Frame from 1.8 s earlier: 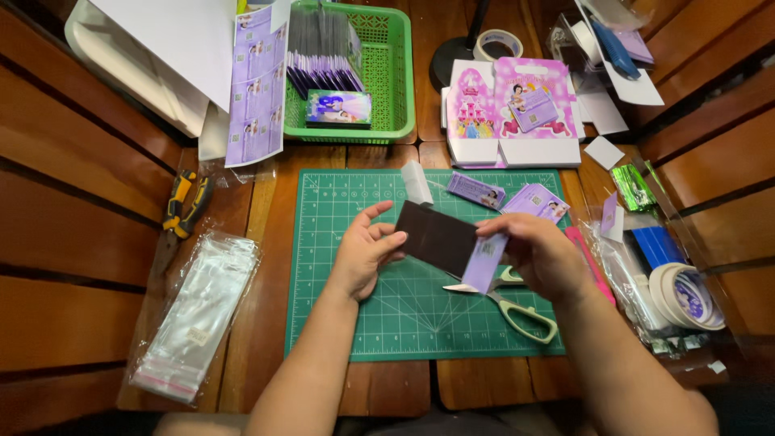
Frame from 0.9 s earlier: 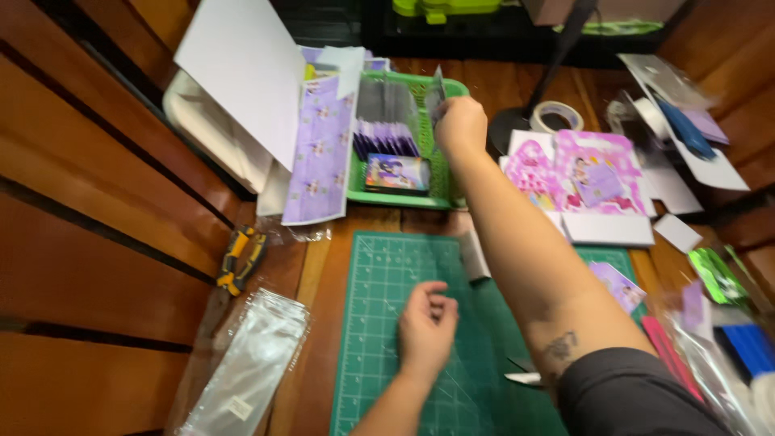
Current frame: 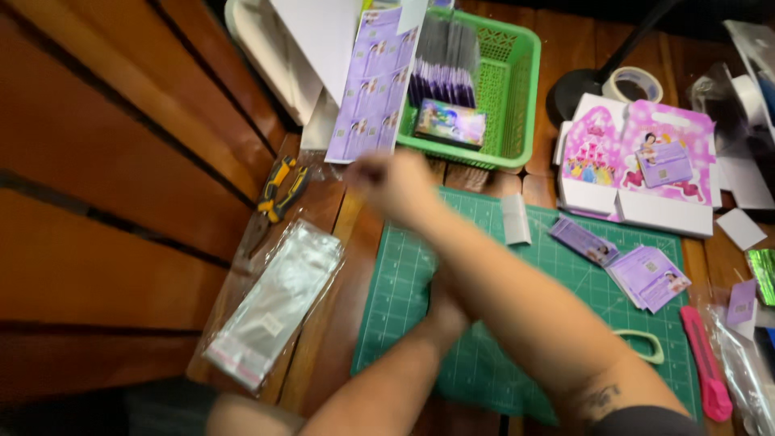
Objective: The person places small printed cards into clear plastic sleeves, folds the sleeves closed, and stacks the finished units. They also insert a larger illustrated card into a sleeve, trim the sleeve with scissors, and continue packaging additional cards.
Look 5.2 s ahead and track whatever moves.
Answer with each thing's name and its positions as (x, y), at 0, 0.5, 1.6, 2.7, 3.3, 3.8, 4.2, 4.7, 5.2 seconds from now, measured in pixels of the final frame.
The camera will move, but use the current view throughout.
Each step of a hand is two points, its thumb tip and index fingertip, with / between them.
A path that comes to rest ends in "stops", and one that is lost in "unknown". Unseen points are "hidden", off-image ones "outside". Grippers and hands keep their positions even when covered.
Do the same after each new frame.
clear plastic sleeve: (276, 303) (275, 302) (462, 221) (524, 285) (546, 326) (524, 337) (550, 315) (555, 302) (549, 305)
scissors with pale green handles: (624, 346) (624, 346) (624, 346) (721, 401) outside stops
left hand: (490, 266)/(489, 249) (496, 265)/(489, 251) (389, 224)/(447, 216) (480, 271)/(471, 244) (530, 306)/(532, 272) (544, 293)/(538, 267) (507, 291)/(515, 258) (500, 268)/(498, 256) (510, 283)/(499, 254)
right hand: (353, 178)/(350, 178) (322, 248)/(328, 235) (538, 211)/(534, 198) (682, 398)/(692, 378) (561, 324)/(595, 255) (547, 350)/(545, 339) (594, 341)/(591, 311) (619, 316)/(625, 301) (604, 309)/(609, 294)

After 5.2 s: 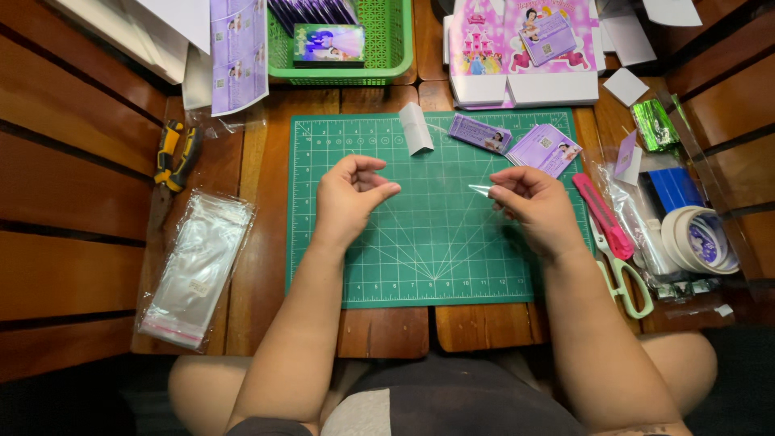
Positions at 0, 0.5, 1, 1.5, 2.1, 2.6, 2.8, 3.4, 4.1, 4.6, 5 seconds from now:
clear plastic sleeve: (438, 200) (433, 203) (425, 203) (426, 204) (420, 197) (419, 199) (415, 200) stops
left hand: (396, 188)/(382, 163) (381, 192)/(372, 181) (378, 202)/(369, 187) (380, 192)/(368, 178) (442, 217)/(442, 197) (454, 220)/(454, 195) (448, 218)/(451, 194) (445, 219)/(444, 192) stops
right hand: (491, 191)/(494, 177) (484, 190)/(500, 163) (470, 191)/(482, 169) (473, 192)/(482, 170) (477, 190)/(491, 168) (479, 219)/(481, 197) stops

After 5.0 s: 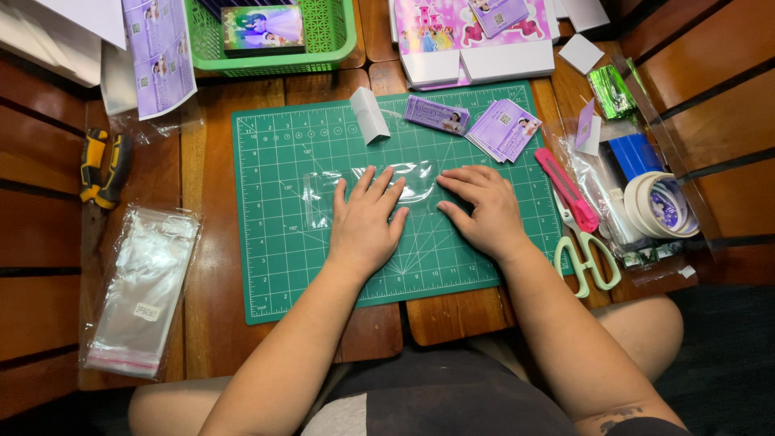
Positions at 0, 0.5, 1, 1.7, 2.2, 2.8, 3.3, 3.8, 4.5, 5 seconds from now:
folded purple printed header card: (437, 116) (437, 116) (437, 116) (437, 116) (435, 112) (436, 115) (436, 113) (436, 113) (435, 111) (404, 151)
left hand: (405, 211)/(403, 182) (402, 208)/(403, 183) (402, 209)/(403, 182) (399, 205)/(399, 177) (395, 207)/(391, 184) (394, 208)/(393, 185) (395, 209)/(393, 185) (395, 209)/(392, 186) (394, 205)/(391, 181) (394, 133)/(394, 138)
right hand: (441, 204)/(438, 181) (443, 204)/(438, 180) (442, 204)/(437, 182) (453, 187)/(452, 165) (445, 110)/(448, 106) (449, 109)/(451, 107) (449, 108)/(453, 105) (450, 110)/(452, 105) (449, 102)/(452, 96) (415, 145)/(423, 128)

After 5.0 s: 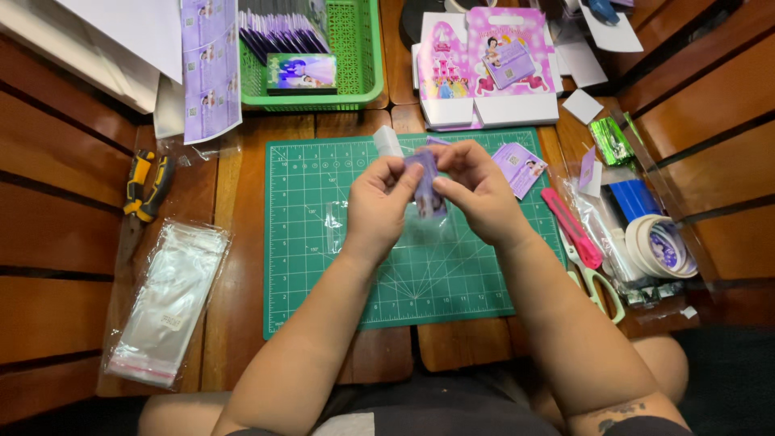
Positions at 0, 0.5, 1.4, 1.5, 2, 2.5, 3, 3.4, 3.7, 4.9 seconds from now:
folded purple printed header card: (425, 184) (436, 211) (433, 216) (433, 216) (431, 216) (434, 216) (434, 219) (434, 220) (434, 221) (431, 195)
left hand: (417, 168)/(416, 172) (427, 187)/(427, 184) (424, 199)/(426, 194) (424, 200)/(426, 195) (424, 200)/(426, 195) (424, 202)/(426, 198) (425, 204)/(424, 199) (424, 204)/(425, 201) (424, 205)/(423, 202) (413, 187)/(415, 185)
right hand: (436, 179)/(443, 165) (433, 187)/(436, 185) (430, 194)/(433, 191) (430, 194)/(433, 191) (428, 196)/(433, 193) (429, 200)/(433, 196) (429, 202)/(432, 198) (427, 204)/(432, 200) (429, 205)/(432, 200) (433, 176)/(434, 178)

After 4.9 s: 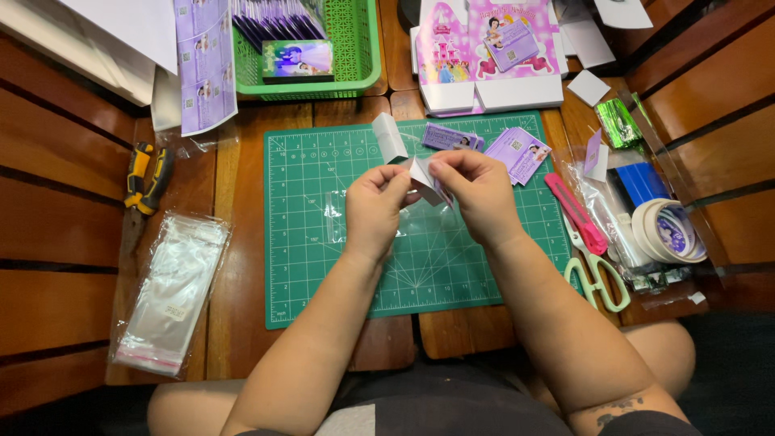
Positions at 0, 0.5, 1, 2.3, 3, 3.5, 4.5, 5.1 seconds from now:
folded purple printed header card: (429, 183) (426, 180) (422, 191) (501, 178) (518, 181) (513, 182) (464, 201) (452, 203)
left hand: (411, 175)/(413, 173) (417, 170)/(415, 171) (410, 176)/(406, 170) (423, 217)/(422, 198) (426, 228)/(424, 202) stops
right hand: (431, 164)/(431, 166) (443, 156)/(442, 163) (449, 168)/(436, 149) (503, 175)/(508, 155) (522, 175)/(530, 157) (518, 176)/(524, 158) (463, 200)/(458, 179) (454, 203)/(445, 182)

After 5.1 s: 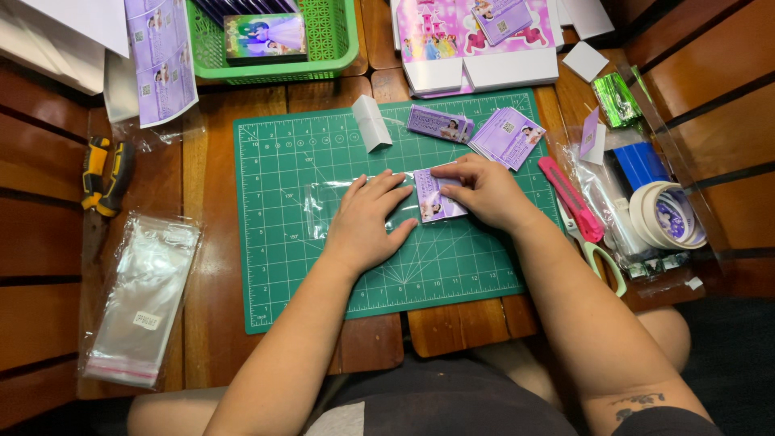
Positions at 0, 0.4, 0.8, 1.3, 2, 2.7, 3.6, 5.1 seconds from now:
clear plastic sleeve: (375, 203) (376, 203) (376, 203) (375, 203) (375, 203) (377, 204) (375, 206) (347, 211)
folded purple printed header card: (442, 194) (443, 194) (442, 195) (441, 195) (441, 196) (441, 195) (442, 196) (417, 180)
left hand: (414, 223)/(412, 190) (413, 224)/(413, 190) (414, 224)/(413, 190) (413, 224)/(413, 190) (413, 224)/(412, 191) (414, 225)/(413, 191) (424, 217)/(415, 174) (419, 200)/(407, 167)
right hand: (443, 193)/(434, 171) (445, 193)/(434, 172) (444, 194)/(433, 173) (442, 194)/(432, 171) (442, 194)/(431, 173) (442, 194)/(431, 173) (452, 187)/(437, 174) (418, 204)/(425, 176)

